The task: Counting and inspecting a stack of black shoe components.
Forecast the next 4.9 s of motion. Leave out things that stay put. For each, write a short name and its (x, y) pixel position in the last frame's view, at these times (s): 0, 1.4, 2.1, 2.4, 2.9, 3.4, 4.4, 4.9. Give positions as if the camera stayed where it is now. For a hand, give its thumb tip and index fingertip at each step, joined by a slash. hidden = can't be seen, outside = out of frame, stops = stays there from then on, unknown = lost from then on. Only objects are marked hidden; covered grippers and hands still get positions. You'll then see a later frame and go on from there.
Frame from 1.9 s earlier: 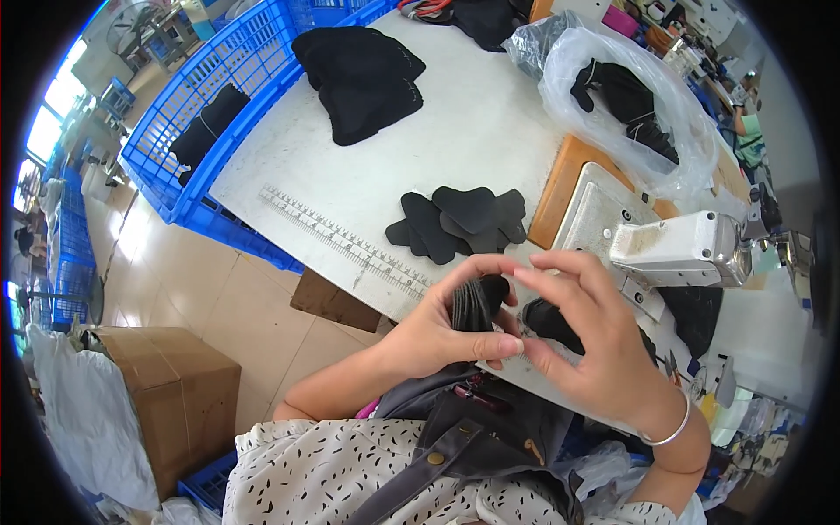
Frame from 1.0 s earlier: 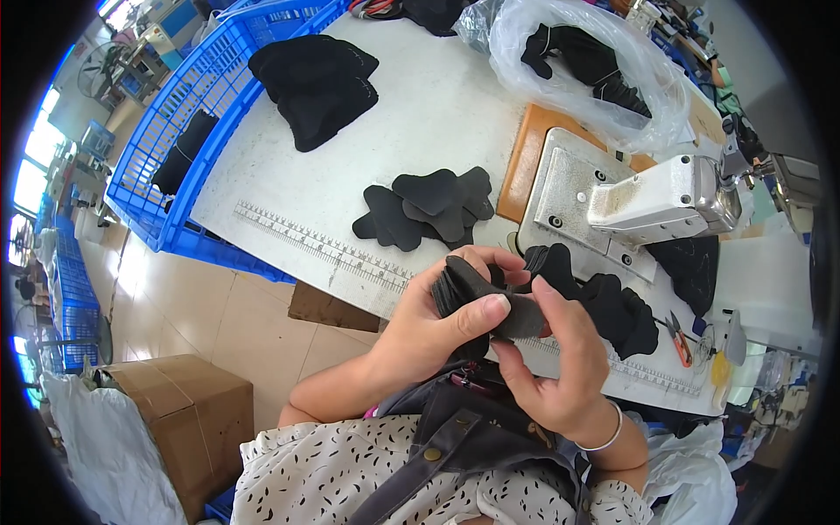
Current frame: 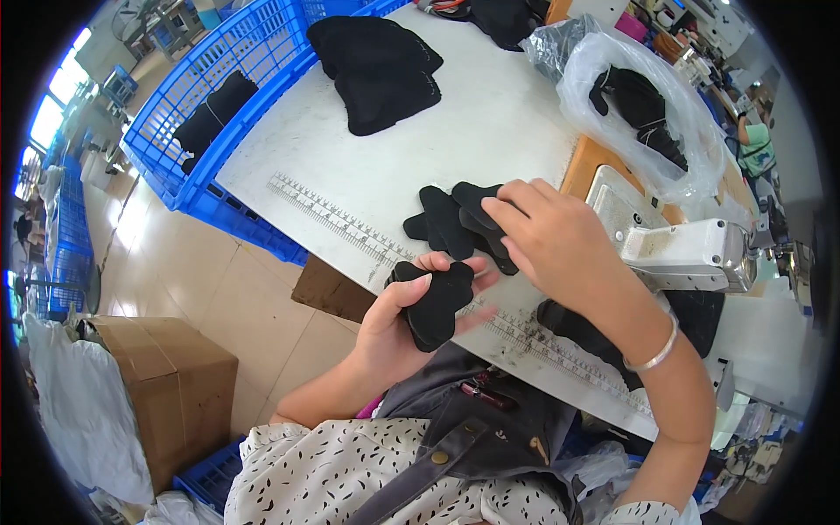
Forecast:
stack of black shoe pieces: (433, 299) (421, 267) (450, 293) (408, 288) (380, 235) (418, 243) (454, 312) (471, 290)
black three-lobed shoe piece: (478, 202) (512, 169) (461, 288) hidden hidden hidden hidden hidden
white tie strip: hidden hidden (430, 167) (430, 167) (463, 158) (503, 160) (164, 331) (236, 286)
left hand: (424, 281)/(446, 263) (443, 249)/(456, 225) (445, 322)/(487, 239) (417, 274)/(430, 260) (420, 234)/(405, 206) (433, 241)/(434, 223) (461, 290)/(466, 259) (491, 276)/(469, 220)
right hand: (515, 233)/(497, 209) (533, 138)/(531, 142) (485, 350)/(469, 331) (497, 236)/(503, 218) (456, 167)/(465, 168) (498, 160)/(495, 168) (183, 211)/(198, 202) (229, 260)/(235, 253)

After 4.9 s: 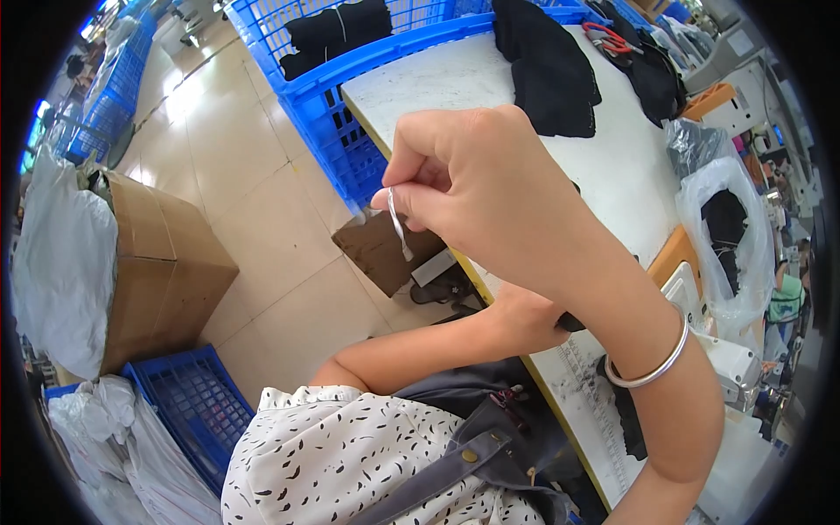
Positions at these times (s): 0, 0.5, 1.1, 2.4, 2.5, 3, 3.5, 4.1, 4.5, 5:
stack of black shoe pieces: (570, 320) (563, 312) (564, 297) (588, 331) (590, 329) (589, 336) (606, 338) (596, 346) (578, 367) (586, 367)
white tie strip: (398, 223) (350, 259) hidden hidden hidden hidden hidden hidden hidden hidden
black three-lobed shoe piece: hidden hidden (630, 294) (639, 342) (654, 325) (608, 372) (695, 365) (629, 414) (614, 393) (619, 401)
left hand: (589, 316)/(598, 261) (580, 308)/(589, 280) (575, 256)/(596, 275) (566, 328)/(607, 303) (575, 315)/(610, 297) (612, 362)/(614, 332) (577, 315)/(627, 317) (616, 351)/(620, 338) (588, 368)/(614, 359) (585, 369)/(623, 371)
right hand: (395, 187)/(404, 183) (436, 165)/(446, 155) (652, 292)/(643, 273) (669, 351)/(663, 333) (680, 343)/(673, 325) (637, 370)/(642, 362) (690, 376)/(697, 368) (656, 417)/(665, 405) (634, 398)/(648, 357) (639, 402)/(664, 359)

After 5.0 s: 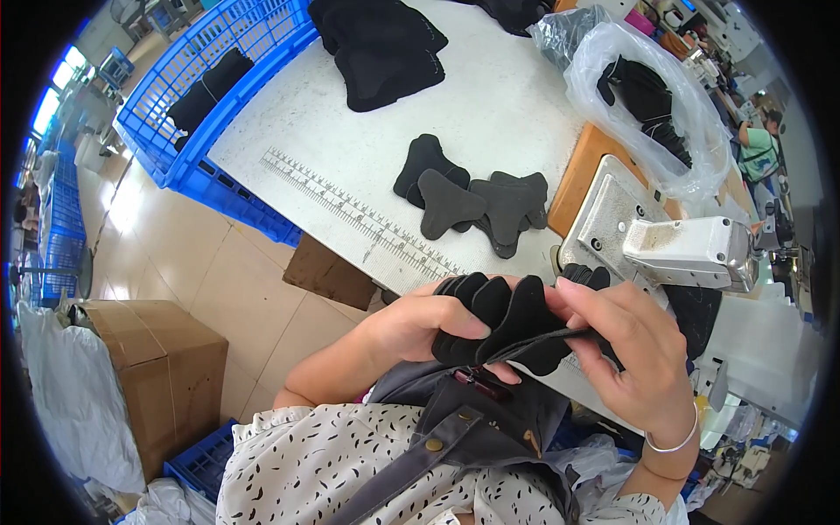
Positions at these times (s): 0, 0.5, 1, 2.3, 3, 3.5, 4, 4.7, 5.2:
stack of black shoe pieces: (483, 320) (488, 313) (488, 315) (384, 265) (390, 254) (398, 251) (430, 269) (445, 268) (468, 322)
dark gray three-lobed shoe piece: (448, 203) (448, 203) (448, 203) (448, 203) (502, 206) (532, 186) (474, 228) (493, 263) (477, 325)
black three-lobed shoe piece: (541, 346) (550, 355) (551, 310) hidden hidden hidden hidden hidden hidden
small bunch of dark gray shoe pieces: (512, 201) (512, 201) (512, 201) (512, 201) (512, 201) (520, 191) (464, 236) (481, 259) (471, 318)
left hand: (473, 324)/(546, 308) (510, 290)/(553, 304) (509, 394)/(531, 237) (384, 296)/(401, 244) (385, 270)/(408, 235) (383, 252)/(419, 223) (445, 253)/(485, 225) (459, 256)/(492, 221) (409, 299)/(518, 243)
right hand: (583, 336)/(570, 281) (592, 346)/(592, 316) (569, 337)/(574, 298) (525, 237)/(528, 221) (518, 205)/(516, 186) (547, 195)/(548, 178) (491, 217)/(492, 193) (507, 286)/(502, 251) (519, 338)/(504, 331)

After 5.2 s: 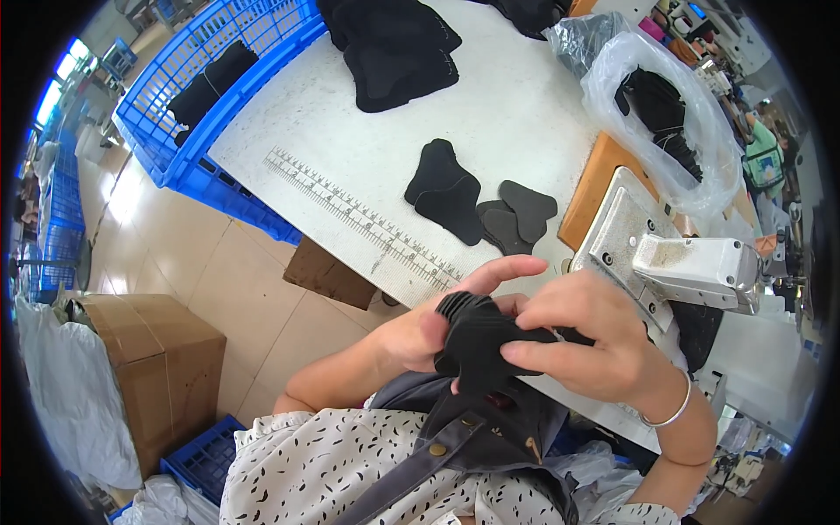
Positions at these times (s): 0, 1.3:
stack of black shoe pieces: (480, 341) (417, 277)
small pile of dark gray shoe pieces: (516, 217) (511, 236)
left hand: (424, 323)/(531, 258) (376, 279)/(439, 234)
right hand: (530, 357)/(517, 353) (526, 262)/(520, 206)

